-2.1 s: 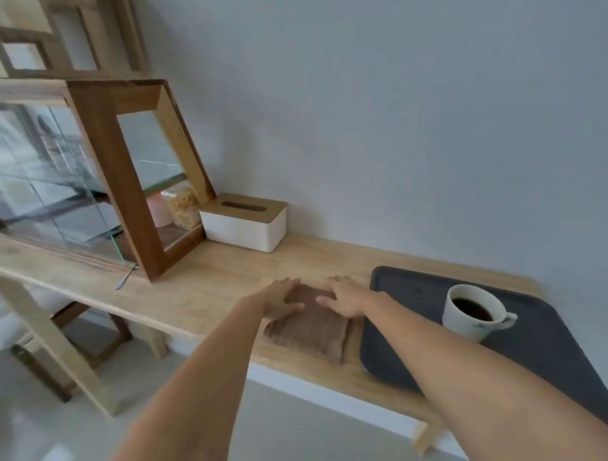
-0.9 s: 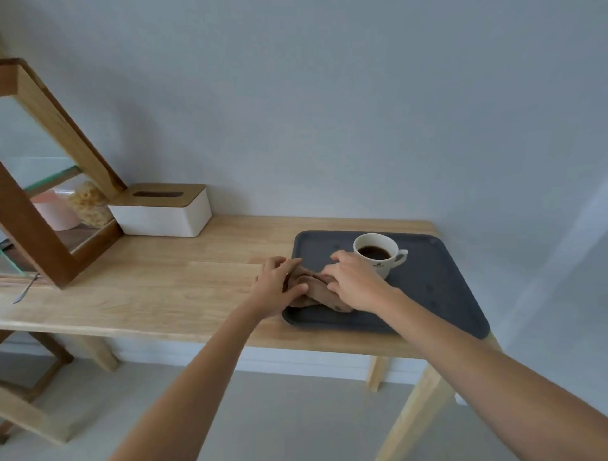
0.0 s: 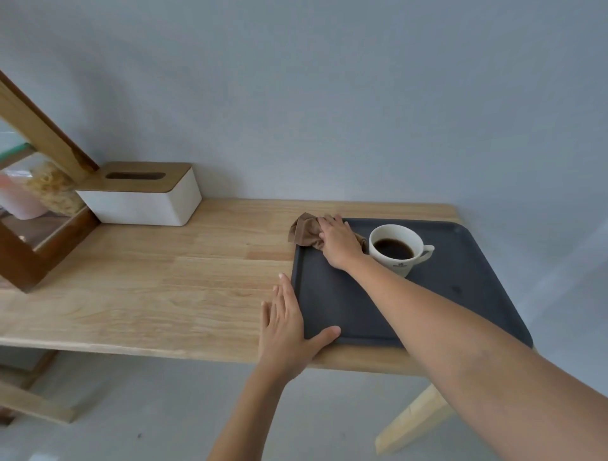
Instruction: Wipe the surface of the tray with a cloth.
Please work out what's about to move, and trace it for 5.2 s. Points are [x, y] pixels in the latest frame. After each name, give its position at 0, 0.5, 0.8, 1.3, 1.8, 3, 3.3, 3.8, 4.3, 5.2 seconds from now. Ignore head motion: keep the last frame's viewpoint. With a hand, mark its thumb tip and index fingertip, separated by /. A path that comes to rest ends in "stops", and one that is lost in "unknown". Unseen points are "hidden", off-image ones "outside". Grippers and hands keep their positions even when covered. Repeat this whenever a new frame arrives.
brown cloth: [315, 233] [313, 236] [313, 272] [387, 308] [447, 306] [445, 311] [445, 311] [445, 311] [437, 296] [400, 276]
white coffee cup: [395, 250] [395, 250] [395, 250] [395, 250] [395, 250] [354, 230] [328, 223] [334, 229] stops
left hand: [338, 323]/[276, 274] [342, 329]/[281, 274] [346, 334]/[272, 275] [346, 333]/[283, 274] [346, 332]/[286, 276] [358, 245]/[336, 215] [331, 239]/[312, 211] [333, 259]/[295, 229] [368, 308]/[336, 271] [365, 307]/[331, 274]
right hand: [325, 238]/[321, 216] [322, 246]/[309, 219] [325, 277]/[307, 251] [403, 309]/[377, 287] [466, 308]/[438, 285] [370, 244]/[368, 216] [342, 237]/[342, 212] [374, 251]/[367, 224] [438, 311]/[415, 291] [403, 290]/[389, 262]

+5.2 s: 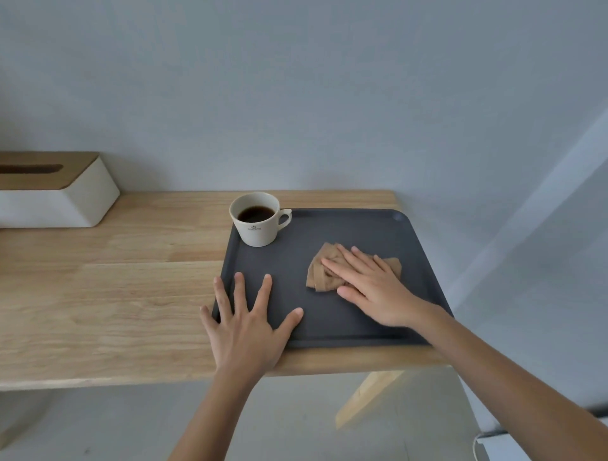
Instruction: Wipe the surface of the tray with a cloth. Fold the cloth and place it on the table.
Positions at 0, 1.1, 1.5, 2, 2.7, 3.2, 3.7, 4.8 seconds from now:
brown cloth: [342, 268] [364, 285] [370, 291] [385, 265] [238, 255] [152, 292] [161, 291] [153, 306]
left hand: [298, 308]/[266, 273] [302, 307]/[271, 270] [309, 289]/[283, 256] [395, 262]/[402, 235] [227, 265]/[233, 260] [126, 307]/[138, 282] [137, 280]/[153, 259] [93, 281]/[105, 255]
right hand: [341, 285]/[326, 256] [372, 304]/[353, 276] [407, 299]/[412, 294] [396, 228]/[406, 225] [241, 198]/[230, 190] [136, 241]/[122, 241] [120, 241]/[121, 221] [178, 253]/[188, 249]

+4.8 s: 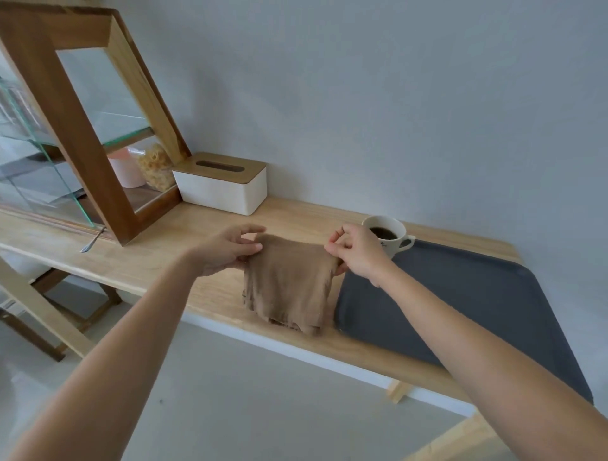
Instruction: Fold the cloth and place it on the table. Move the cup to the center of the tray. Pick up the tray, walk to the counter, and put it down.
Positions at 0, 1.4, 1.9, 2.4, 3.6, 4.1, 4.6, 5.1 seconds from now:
white coffee cup: [385, 236] [390, 242] [441, 269] [448, 279] hidden hidden hidden hidden
dark gray tray: [456, 312] [456, 312] [456, 312] [456, 312] [551, 350] outside hidden hidden
left hand: [263, 251]/[269, 236] [371, 248]/[373, 236] [422, 272]/[421, 260] [427, 282]/[423, 264] [458, 273]/[454, 252] outside outside unknown
right hand: [326, 246]/[332, 245] [417, 250]/[408, 233] [471, 280]/[462, 261] [479, 292]/[468, 270] outside unknown

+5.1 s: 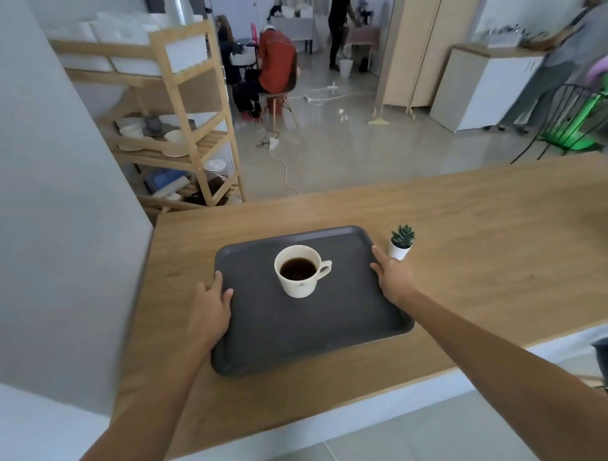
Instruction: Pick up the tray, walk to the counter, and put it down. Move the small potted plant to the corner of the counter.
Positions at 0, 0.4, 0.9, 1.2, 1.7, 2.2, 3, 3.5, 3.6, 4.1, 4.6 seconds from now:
dark gray tray: [306, 296] [298, 268] [302, 266] [301, 266] [301, 266] [302, 265] stops
small succulent in white pot: [401, 243] [401, 243] [401, 243] [401, 243] [401, 243] [401, 243] [398, 238] [362, 197] [332, 187] [191, 213] [167, 210]
left hand: [228, 288]/[216, 272] [235, 262]/[224, 251] [242, 260]/[231, 249] [242, 261]/[231, 249] [243, 261]/[232, 249] [245, 278]/[231, 258] [393, 241]/[401, 240] [355, 197]/[366, 193] [323, 187]/[331, 183] [178, 216]/[188, 216] [159, 211]/[164, 206]
right hand: [375, 263]/[375, 247] [356, 241]/[357, 228] [356, 241]/[357, 229] [355, 243]/[356, 229] [357, 244]/[356, 229] [364, 257]/[362, 239] [415, 250]/[409, 241] [382, 203]/[369, 198] [352, 191]/[340, 188] [208, 213]/[196, 213] [178, 213]/[182, 209]

